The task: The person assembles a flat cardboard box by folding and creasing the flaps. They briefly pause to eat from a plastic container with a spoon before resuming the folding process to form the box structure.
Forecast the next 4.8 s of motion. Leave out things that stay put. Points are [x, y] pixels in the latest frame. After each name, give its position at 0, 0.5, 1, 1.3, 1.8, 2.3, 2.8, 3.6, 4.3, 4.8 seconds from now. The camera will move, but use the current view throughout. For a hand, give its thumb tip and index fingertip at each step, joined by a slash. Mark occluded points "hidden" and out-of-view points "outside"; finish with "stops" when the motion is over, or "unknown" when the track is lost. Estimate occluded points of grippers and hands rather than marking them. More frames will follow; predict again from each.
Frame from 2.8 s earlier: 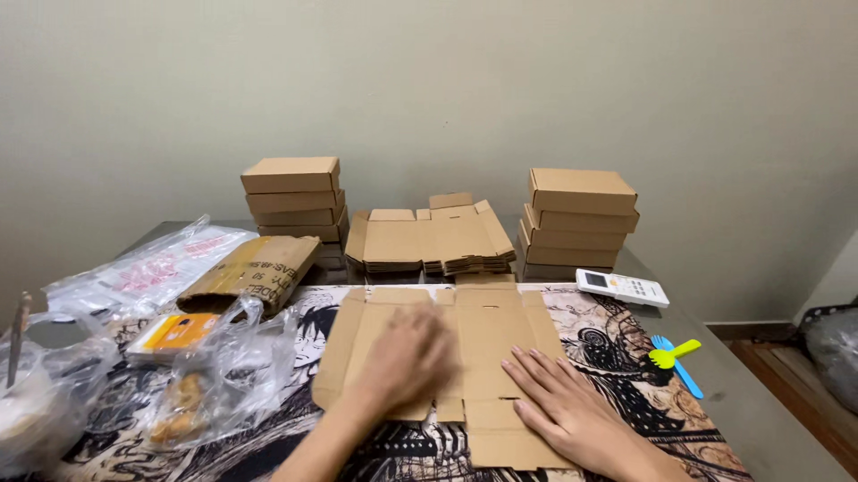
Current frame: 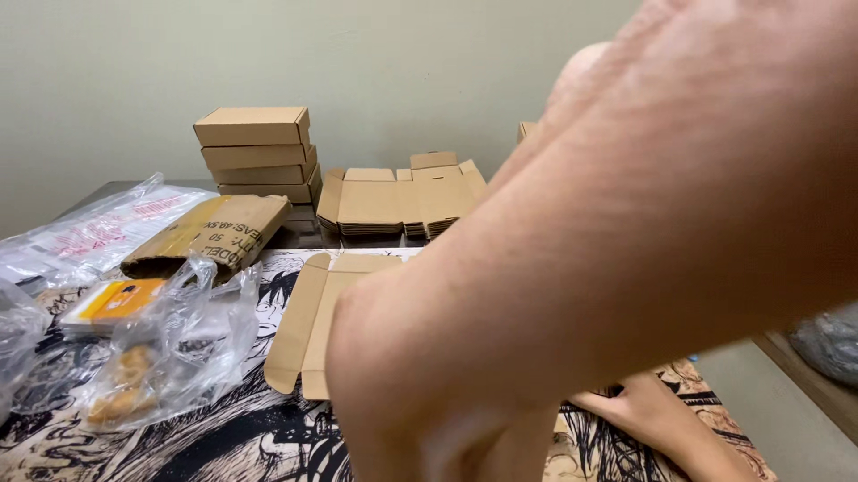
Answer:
brown cardboard box blank: [351, 288] [351, 288] [351, 288] [434, 333] [433, 329] [437, 336] [438, 331] [438, 326] [437, 311] [440, 326]
right hand: [562, 392]/[557, 365] [614, 379]/[605, 358] [557, 358]/[548, 352] [574, 363]/[561, 352] [586, 396]/[565, 381] [531, 276]/[514, 256] [540, 277]/[519, 260] [478, 273]/[494, 270] [490, 265]/[490, 249] [496, 267]/[492, 253]

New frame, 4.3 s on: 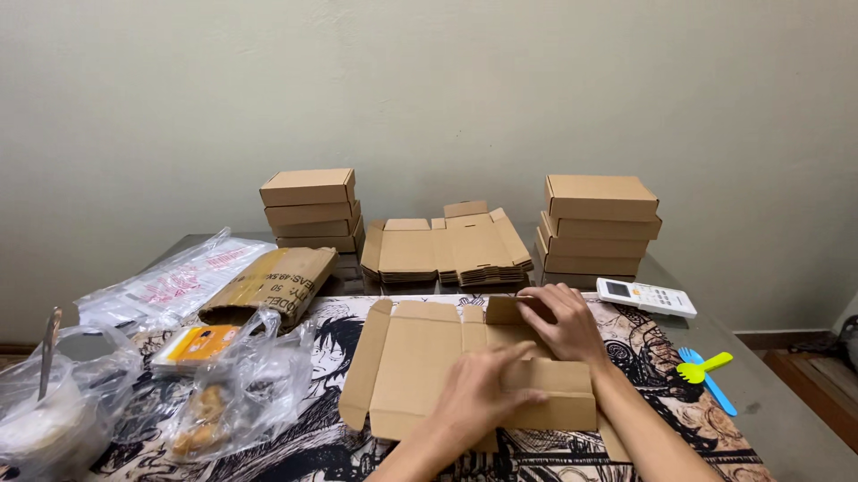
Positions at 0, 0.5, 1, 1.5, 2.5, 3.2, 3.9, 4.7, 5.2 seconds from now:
brown cardboard box blank: [472, 351] [475, 365] [499, 370] [496, 365] [495, 377] [498, 364] [496, 366] [503, 368] [474, 359]
left hand: [545, 399]/[533, 345] outside/[558, 450] outside/[593, 465] [514, 398]/[495, 408] [434, 407]/[438, 383] [389, 474]/[411, 395] [381, 410]/[374, 369] [370, 408]/[354, 339] [351, 350]/[350, 345]
right hand: [521, 308]/[520, 293] [528, 309]/[524, 295] [492, 317]/[480, 298] [487, 316]/[486, 310] [463, 316]/[452, 308] [436, 338]/[402, 303] [398, 334]/[390, 311] [446, 291]/[434, 286] [471, 370]/[464, 360]

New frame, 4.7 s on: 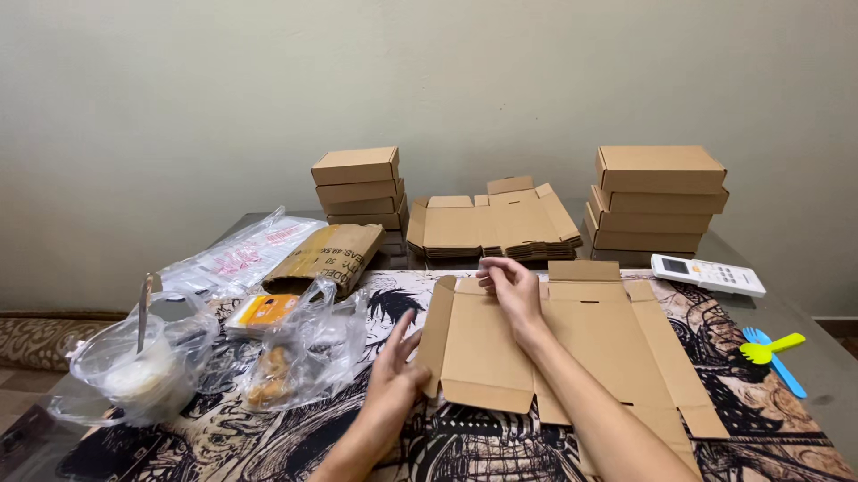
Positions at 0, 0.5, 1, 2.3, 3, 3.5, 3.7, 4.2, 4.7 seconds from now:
brown cardboard box blank: [550, 345] [519, 337] [537, 341] [544, 262] [547, 257] [516, 242] [515, 238] [518, 250] [512, 242]
left hand: [424, 375]/[407, 310] [405, 321]/[403, 317] [517, 361]/[514, 327] [510, 287]/[496, 276] [516, 295]/[518, 303] [493, 291]/[481, 277] [488, 286]/[468, 266] [498, 290]/[489, 291] [494, 287]/[482, 282]
right hand: [494, 267]/[482, 262] [522, 344]/[514, 334] [529, 347]/[522, 338] [596, 289]/[604, 274] [618, 274]/[619, 241] [568, 302]/[574, 252] [561, 315]/[565, 257] [560, 301]/[564, 262] [562, 306]/[543, 289]

